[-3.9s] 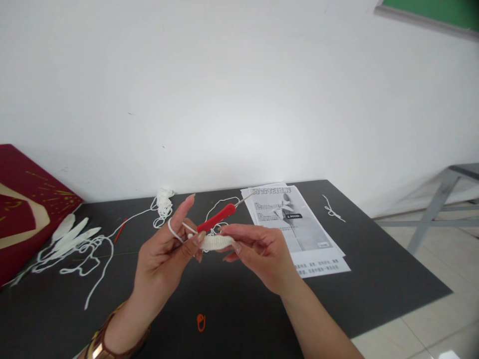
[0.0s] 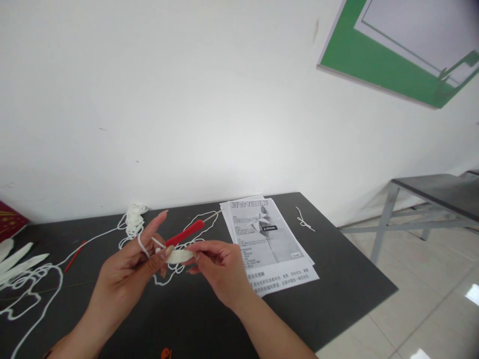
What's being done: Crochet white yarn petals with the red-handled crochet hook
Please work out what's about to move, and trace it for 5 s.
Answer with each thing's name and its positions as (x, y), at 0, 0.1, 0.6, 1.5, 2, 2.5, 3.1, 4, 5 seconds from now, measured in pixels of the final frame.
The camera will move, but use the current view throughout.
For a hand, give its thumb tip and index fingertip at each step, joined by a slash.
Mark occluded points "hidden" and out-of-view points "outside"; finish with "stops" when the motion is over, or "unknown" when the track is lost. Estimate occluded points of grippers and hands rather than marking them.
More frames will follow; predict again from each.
right hand: (189, 253)/(185, 249) (188, 253)/(184, 249) (192, 253)/(193, 244) (189, 257)/(189, 250) (193, 256)/(188, 250) (192, 256)/(187, 251) stops

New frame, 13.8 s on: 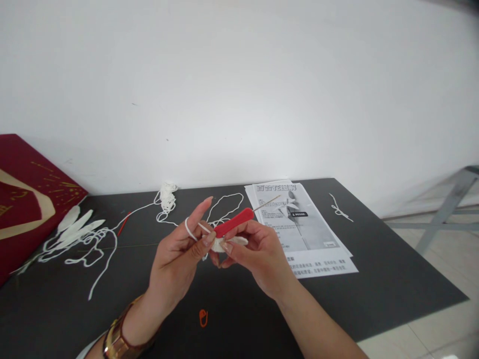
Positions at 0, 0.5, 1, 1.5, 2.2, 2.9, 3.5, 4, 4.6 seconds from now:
red-handled crochet hook: (234, 222) (234, 222) (232, 218) (240, 228) (262, 215) (247, 226) (254, 223) (257, 221) (263, 230)
white crocheted petal: (225, 244) (225, 244) (228, 241) (231, 246) (231, 243) (239, 263) (247, 279) (237, 248) (231, 239)
white yarn strand: (189, 230) (190, 230) (195, 229) (200, 230) (199, 225) (212, 233) (218, 237) (202, 228) (198, 228)
left hand: (212, 235)/(209, 200) (212, 236)/(209, 200) (219, 237)/(211, 199) (224, 240)/(216, 199) (223, 236)/(217, 200) (236, 253)/(234, 211) (242, 268)/(235, 212) (230, 240)/(216, 200) (220, 230)/(214, 201)
right hand: (222, 247)/(226, 239) (222, 244)/(227, 239) (224, 241)/(227, 230) (227, 240)/(226, 229) (265, 203)/(256, 212) (228, 226)/(225, 239) (230, 222)/(232, 229) (235, 224)/(226, 233) (233, 235)/(228, 236)

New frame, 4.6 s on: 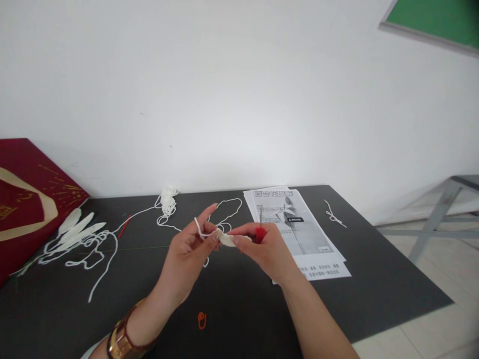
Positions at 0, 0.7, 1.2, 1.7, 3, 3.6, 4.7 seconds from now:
white crocheted petal: (231, 240) (228, 244) (229, 245) (229, 246) (230, 248) (231, 249) (227, 256)
white yarn strand: (200, 229) (195, 230) (196, 231) (196, 230) (196, 231) (196, 230) (187, 225)
left hand: (220, 231)/(215, 205) (218, 233)/(206, 200) (220, 234)/(208, 201) (218, 235)/(210, 202) (220, 236)/(207, 201) (219, 237)/(207, 201) (171, 201)/(184, 193)
right hand: (232, 237)/(227, 238) (231, 241)/(229, 244) (230, 242)/(229, 245) (231, 244)/(233, 247) (230, 250)/(233, 252) (234, 249)/(233, 253) (231, 257)/(233, 257)

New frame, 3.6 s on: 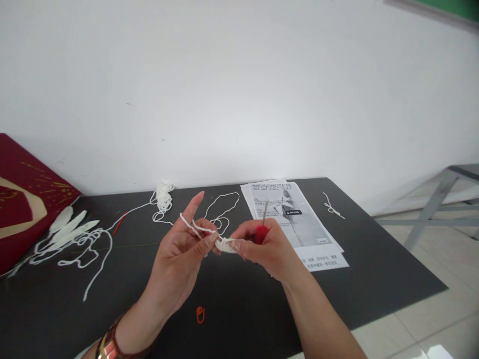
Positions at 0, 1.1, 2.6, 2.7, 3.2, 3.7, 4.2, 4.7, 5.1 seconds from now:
red-handled crochet hook: (261, 232) (262, 235) (262, 238) (262, 236) (268, 232) (281, 232) (280, 242) (314, 249) (295, 258)
white crocheted petal: (227, 245) (223, 252) (223, 258) (224, 257) (232, 253) (239, 266) (229, 287) (251, 285) (238, 295)
white yarn strand: (190, 226) (180, 221) (173, 221) (180, 225) (147, 238) (166, 288) outside hidden (185, 302)
left hand: (214, 233)/(201, 196) (162, 196)/(176, 188) (143, 192)/(159, 193) (152, 194)/(165, 200) (113, 224)/(133, 229) (149, 228)/(159, 215) (180, 212)/(205, 202) outside/(15, 196) (210, 254)/(232, 281)
right hand: (230, 244)/(229, 249) (228, 253)/(230, 253) (231, 259)/(231, 257) (231, 258)/(231, 257) (238, 250)/(238, 249) (245, 263)/(245, 259) (237, 283)/(240, 279) (261, 283)/(258, 274) (246, 294)/(245, 282)

